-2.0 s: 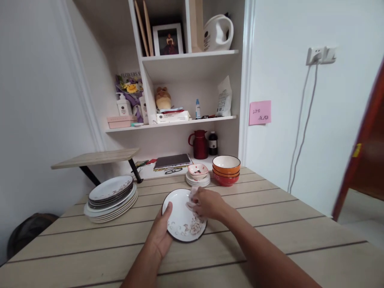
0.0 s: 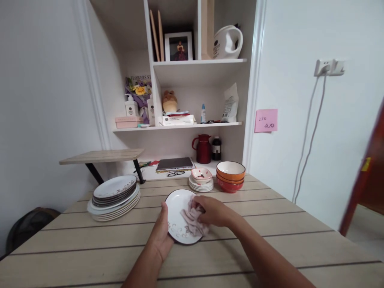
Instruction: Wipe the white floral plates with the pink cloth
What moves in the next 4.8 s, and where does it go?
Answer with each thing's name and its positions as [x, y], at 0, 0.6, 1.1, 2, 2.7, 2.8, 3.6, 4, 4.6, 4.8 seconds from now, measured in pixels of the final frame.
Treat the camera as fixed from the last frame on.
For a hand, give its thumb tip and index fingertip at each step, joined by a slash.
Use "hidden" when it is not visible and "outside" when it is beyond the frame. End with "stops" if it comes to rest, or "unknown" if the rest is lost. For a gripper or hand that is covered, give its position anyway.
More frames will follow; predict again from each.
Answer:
pink cloth: [194, 218] [172, 214] [192, 208] [194, 233] [173, 203] [172, 215] [182, 199] [171, 221] [185, 203] [175, 198]
left hand: [168, 202]/[181, 201] [163, 204]/[180, 202] [169, 202]/[176, 199] [170, 201]/[187, 203] [165, 203]/[180, 200] [163, 203]/[180, 201] [171, 203]/[177, 200] [159, 203]/[176, 202] [173, 204]/[174, 202] [169, 203]/[177, 200]
right hand: [203, 222]/[194, 211] [182, 236]/[172, 221] [199, 208]/[193, 201] [202, 241]/[195, 241] [183, 226]/[171, 209] [183, 234]/[174, 225] [186, 213]/[178, 196] [181, 243]/[169, 221] [193, 204]/[185, 193] [182, 219]/[174, 193]

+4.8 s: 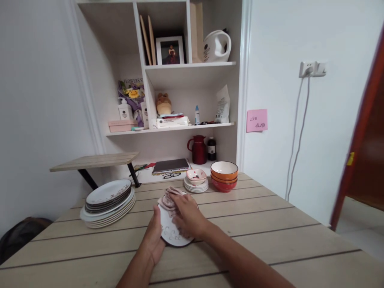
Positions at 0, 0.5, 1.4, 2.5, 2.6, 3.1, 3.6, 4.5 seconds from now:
pink cloth: [170, 201] [168, 228] [165, 216] [170, 208] [168, 210] [189, 215] [170, 203] [172, 229]
left hand: [163, 206]/[172, 202] [155, 206]/[175, 208] [154, 207]/[173, 203] [171, 211]/[173, 202] [166, 209]/[177, 204] [164, 208]/[171, 202] [163, 206]/[176, 201] [161, 205]/[180, 207]
right hand: [176, 221]/[168, 195] [180, 250]/[170, 239] [173, 243]/[162, 216] [181, 222]/[167, 199] [181, 223]/[166, 202] [196, 216]/[187, 208] [176, 223]/[166, 198] [183, 248]/[177, 245]

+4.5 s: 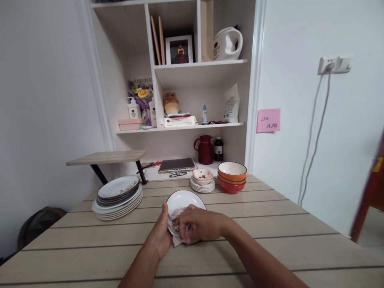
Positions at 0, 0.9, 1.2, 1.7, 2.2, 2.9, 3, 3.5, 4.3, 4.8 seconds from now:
pink cloth: [178, 226] [191, 213] [192, 210] [190, 212] [189, 203] [177, 224] [181, 233] [195, 210] [183, 238] [192, 223]
left hand: [168, 202]/[186, 205] [172, 204]/[178, 199] [172, 203]/[179, 199] [173, 203]/[178, 199] [181, 209]/[181, 202] [166, 203]/[185, 204] [165, 202]/[186, 205] [173, 204]/[178, 201] [165, 203]/[182, 203] [167, 203]/[183, 203]
right hand: [189, 246]/[184, 242] [198, 219]/[192, 215] [204, 197]/[199, 192] [193, 209]/[187, 200] [192, 203]/[192, 195] [189, 242]/[169, 223] [192, 244]/[173, 233] [199, 207]/[195, 203] [194, 247]/[177, 236] [198, 220]/[190, 213]

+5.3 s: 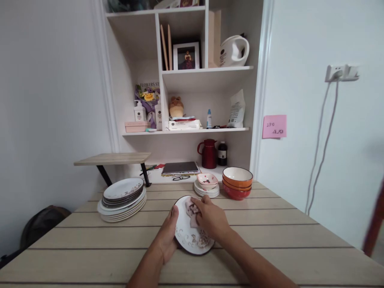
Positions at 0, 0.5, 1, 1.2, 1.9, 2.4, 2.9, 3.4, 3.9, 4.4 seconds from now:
pink cloth: [193, 213] [187, 223] [200, 215] [209, 227] [193, 210] [195, 239] [194, 214] [202, 215] [181, 207] [200, 232]
right hand: [202, 214]/[193, 200] [193, 226]/[179, 211] [208, 213]/[198, 207] [216, 225]/[211, 221] [198, 206]/[191, 201] [199, 239]/[188, 228] [199, 210]/[191, 205] [209, 214]/[201, 203] [180, 223]/[170, 214] [209, 239]/[199, 236]

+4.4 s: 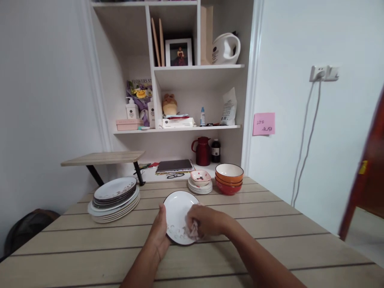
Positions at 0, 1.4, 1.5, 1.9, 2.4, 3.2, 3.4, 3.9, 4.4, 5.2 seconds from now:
white floral plate with dark rim: [182, 218] [181, 217] [181, 217] [185, 218] [183, 217] [184, 219] [186, 222] [182, 219] [179, 216] [175, 213]
pink cloth: [193, 228] [189, 231] [189, 220] [189, 197] [175, 220] [172, 218] [180, 205] [187, 231] [212, 193] [189, 235]
right hand: [201, 234]/[192, 232] [197, 236]/[187, 227] [199, 226]/[190, 216] [194, 201]/[189, 194] [183, 232]/[169, 218] [178, 221]/[165, 211] [185, 204]/[179, 200] [197, 241]/[186, 230] [210, 196]/[208, 189] [195, 247]/[178, 230]

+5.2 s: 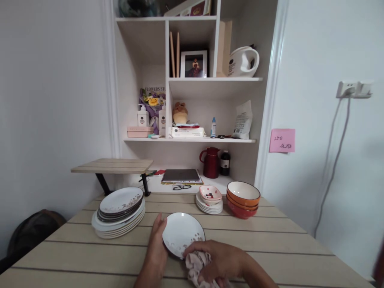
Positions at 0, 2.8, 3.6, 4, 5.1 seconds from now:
white floral plate with dark rim: [183, 235] [176, 214] [183, 208] stops
pink cloth: [199, 268] [199, 255] [200, 259] [198, 259] [198, 257]
left hand: [168, 219]/[162, 213] [166, 232]/[169, 222] [176, 224]/[176, 216] [173, 222]/[174, 207] [128, 213]/[131, 210]
right hand: [206, 287]/[186, 259] [193, 251]/[191, 247] [195, 254]/[192, 250] [196, 256]/[192, 251] [194, 254]/[189, 241]

